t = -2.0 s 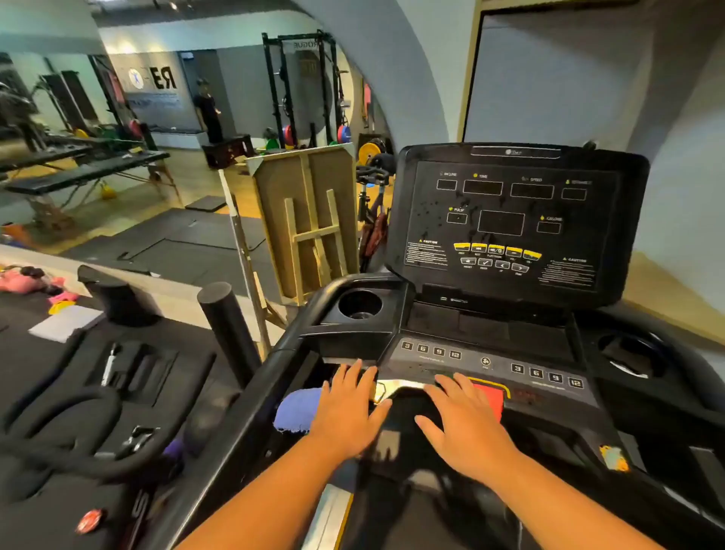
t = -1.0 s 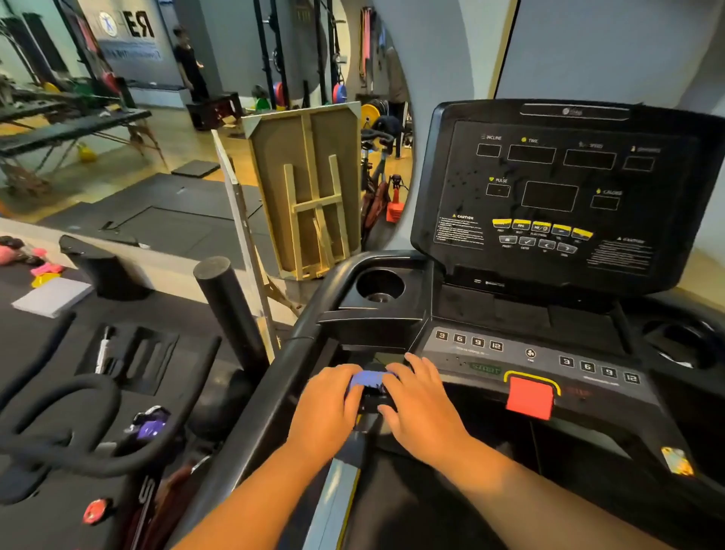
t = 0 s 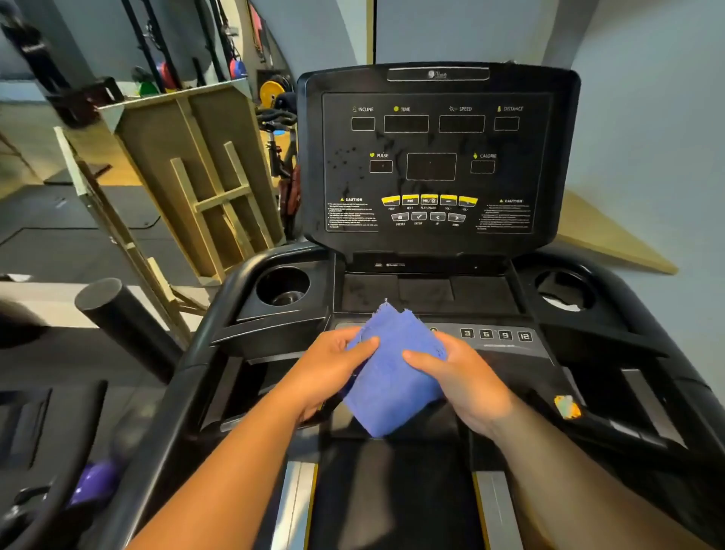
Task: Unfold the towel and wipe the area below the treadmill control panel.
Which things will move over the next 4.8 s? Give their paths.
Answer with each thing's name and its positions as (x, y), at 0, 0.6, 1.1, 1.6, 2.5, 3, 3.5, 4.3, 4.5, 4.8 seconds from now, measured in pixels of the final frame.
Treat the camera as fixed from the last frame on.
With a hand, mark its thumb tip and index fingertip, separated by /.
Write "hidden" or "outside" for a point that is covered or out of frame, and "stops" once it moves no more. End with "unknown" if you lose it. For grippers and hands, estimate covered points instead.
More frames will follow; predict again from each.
blue cleaning towel: (391, 369) (402, 327) (365, 334) (482, 348) (357, 320) (450, 329) (365, 313) (532, 377) (494, 356) (361, 275)
left hand: (378, 337)/(388, 347) (367, 344)/(380, 328) (391, 355)/(372, 323) (524, 374)/(506, 329) (385, 333)/(376, 317) (468, 350)/(451, 317) (395, 320)/(380, 306) (549, 427)/(564, 396) (455, 343)/(475, 360) (354, 289)/(356, 278)
right hand: (404, 353)/(397, 341) (435, 325)/(416, 344) (598, 383)/(594, 384) (617, 462)/(617, 440) (593, 391)/(592, 433) (596, 396)/(597, 435) (596, 393)/(598, 434) (598, 394)/(596, 430) (596, 394)/(596, 433) (597, 396)/(597, 436)

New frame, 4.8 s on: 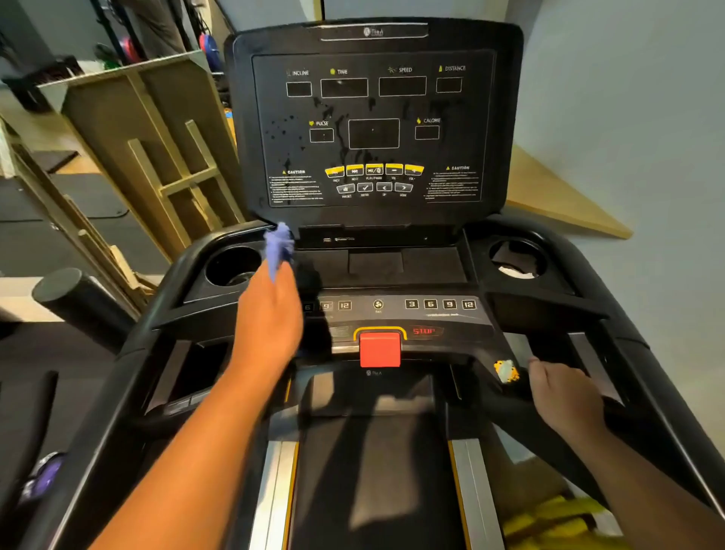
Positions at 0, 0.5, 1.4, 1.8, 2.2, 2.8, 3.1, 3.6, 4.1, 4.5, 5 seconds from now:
blue cleaning towel: (279, 246) (356, 313) (257, 260) (268, 350) (271, 329) (299, 275) (350, 325) (377, 302) (445, 338) (507, 362) (452, 347)
left hand: (278, 262)/(286, 251) (408, 327)/(384, 287) (282, 257)/(300, 249) (284, 378)/(275, 336) (320, 314)/(308, 302) (295, 280)/(316, 273) (404, 314)/(377, 287) (346, 276)/(368, 278) (510, 361)/(499, 319) (490, 299)/(503, 322) (437, 319)/(444, 321)
right hand: (538, 358)/(538, 397) (534, 362)/(534, 390) (537, 359)/(539, 397) (538, 360)/(538, 399) (539, 360)/(540, 399) (541, 359)/(538, 396) (540, 356)/(539, 396) (541, 357)/(541, 397) (536, 361)/(538, 396) (513, 315)/(485, 321) (474, 319)/(444, 314)

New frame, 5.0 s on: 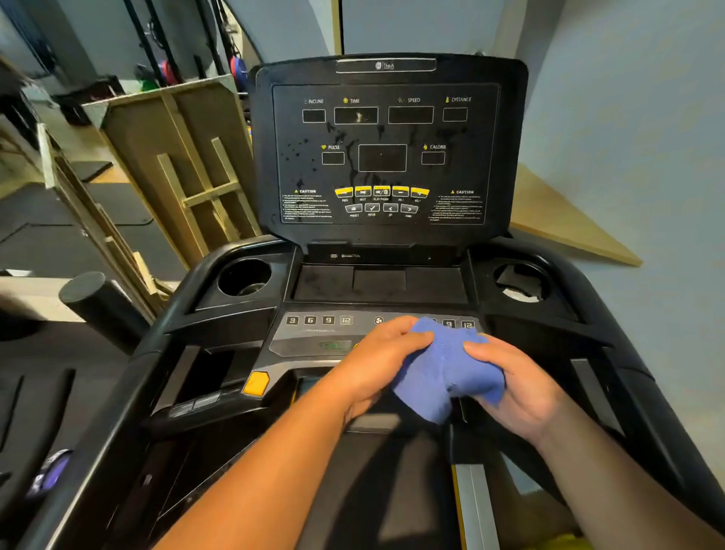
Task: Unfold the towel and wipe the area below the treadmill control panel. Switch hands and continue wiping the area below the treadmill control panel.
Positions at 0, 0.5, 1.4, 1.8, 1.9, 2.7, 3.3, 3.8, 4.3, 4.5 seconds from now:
blue cleaning towel: (446, 366) (443, 410) (413, 328) (361, 308) (401, 305) (275, 356) (289, 351) (386, 339) (439, 334) (333, 339)
left hand: (432, 338)/(440, 340) (445, 362)/(452, 357) (240, 345)/(257, 337) (241, 346)/(260, 338) (241, 347)/(261, 340) (208, 347)/(229, 336) (215, 347)/(234, 339) (245, 343)/(261, 345) (243, 340)/(260, 349) (239, 341)/(262, 349)
right hand: (468, 340)/(440, 334) (454, 369)/(425, 349) (372, 351)/(395, 315) (384, 313)/(378, 301) (422, 297)/(420, 288) (290, 363)/(265, 370) (263, 426)/(262, 382) (413, 305)/(406, 310) (388, 352)/(411, 328) (291, 384)/(303, 347)

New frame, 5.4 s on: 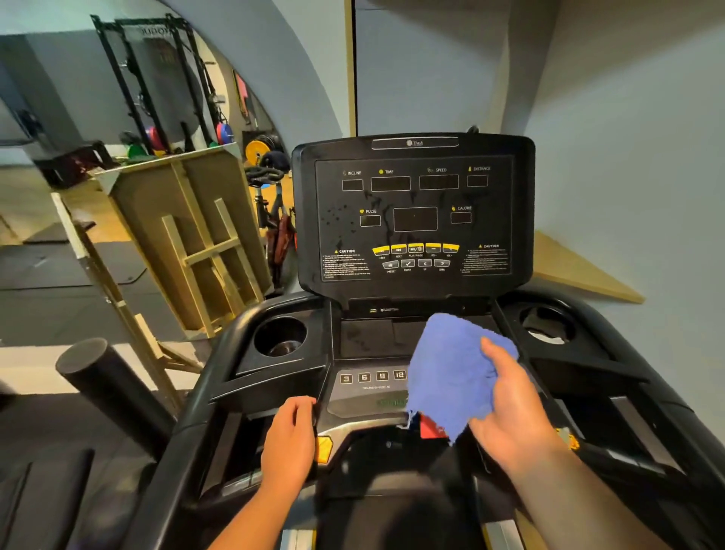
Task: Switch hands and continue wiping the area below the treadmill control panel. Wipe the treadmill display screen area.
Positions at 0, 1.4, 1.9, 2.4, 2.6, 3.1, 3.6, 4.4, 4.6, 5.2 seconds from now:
blue cleaning towel: (452, 372) (444, 332) (409, 332) (416, 304) (480, 218) (385, 203) (385, 187) (375, 214) (377, 241) (356, 255)
left hand: (302, 401)/(317, 400) (312, 389)/(322, 394) (310, 386)/(323, 387) (318, 347)/(325, 350) (308, 342)/(311, 350) (304, 343)/(309, 345) (303, 340)/(309, 343) (306, 342)/(310, 347) stops
right hand: (473, 335)/(457, 343) (410, 344)/(414, 327) (368, 352)/(373, 347) (422, 278)/(419, 286) (497, 182)/(486, 205) (351, 238)/(353, 203) (354, 222)/(352, 185) (348, 252)/(343, 215) (373, 284)/(355, 250) (353, 295)/(333, 267)

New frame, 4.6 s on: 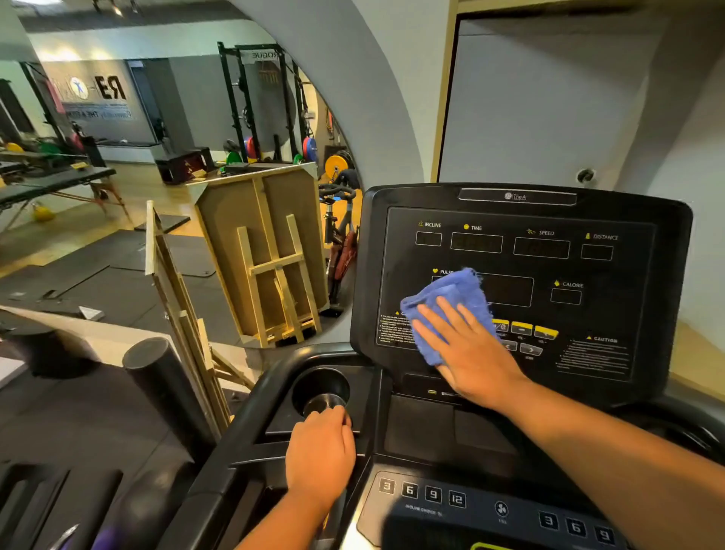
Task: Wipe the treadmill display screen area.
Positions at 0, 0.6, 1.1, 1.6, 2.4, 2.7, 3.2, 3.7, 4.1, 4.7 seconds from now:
blue cleaning towel: (449, 307) (420, 320) (394, 313) (418, 224) (453, 210) (425, 283) (474, 213) (495, 251) (462, 265) (503, 288)
right hand: (437, 358)/(421, 315) (410, 369)/(391, 331) (373, 364)/(361, 323) (389, 264)/(388, 223) (425, 255)/(422, 210) (411, 331)/(390, 295) (435, 255)/(437, 210) (479, 296)/(467, 251) (444, 316)/(429, 275) (462, 318)/(470, 273)

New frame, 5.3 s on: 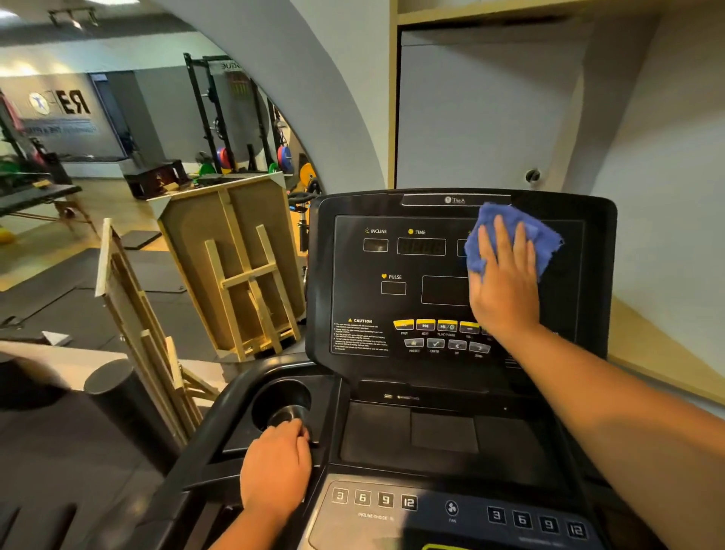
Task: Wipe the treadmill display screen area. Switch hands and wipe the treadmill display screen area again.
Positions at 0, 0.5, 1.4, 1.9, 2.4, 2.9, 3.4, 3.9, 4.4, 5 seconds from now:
blue cleaning towel: (510, 236) (478, 305) (544, 285) (478, 324) (538, 221) (482, 229) (586, 251) (496, 355) (443, 361) (527, 381)
left hand: (302, 430)/(308, 442) (300, 432)/(309, 442) (337, 412)/(345, 414) (341, 412)/(347, 413) (342, 411)/(347, 412) (341, 413)/(346, 412) (339, 412)/(343, 410) (340, 412)/(344, 408) (340, 413)/(345, 409) (467, 414)/(467, 408)
right hand: (475, 267)/(485, 225) (476, 355)/(451, 317) (518, 327)/(509, 280) (470, 377)/(448, 335) (486, 247)/(500, 205) (455, 277)/(444, 235) (553, 290)/(558, 246) (475, 403)/(467, 358) (446, 409)/(424, 373) (541, 337)/(523, 346)

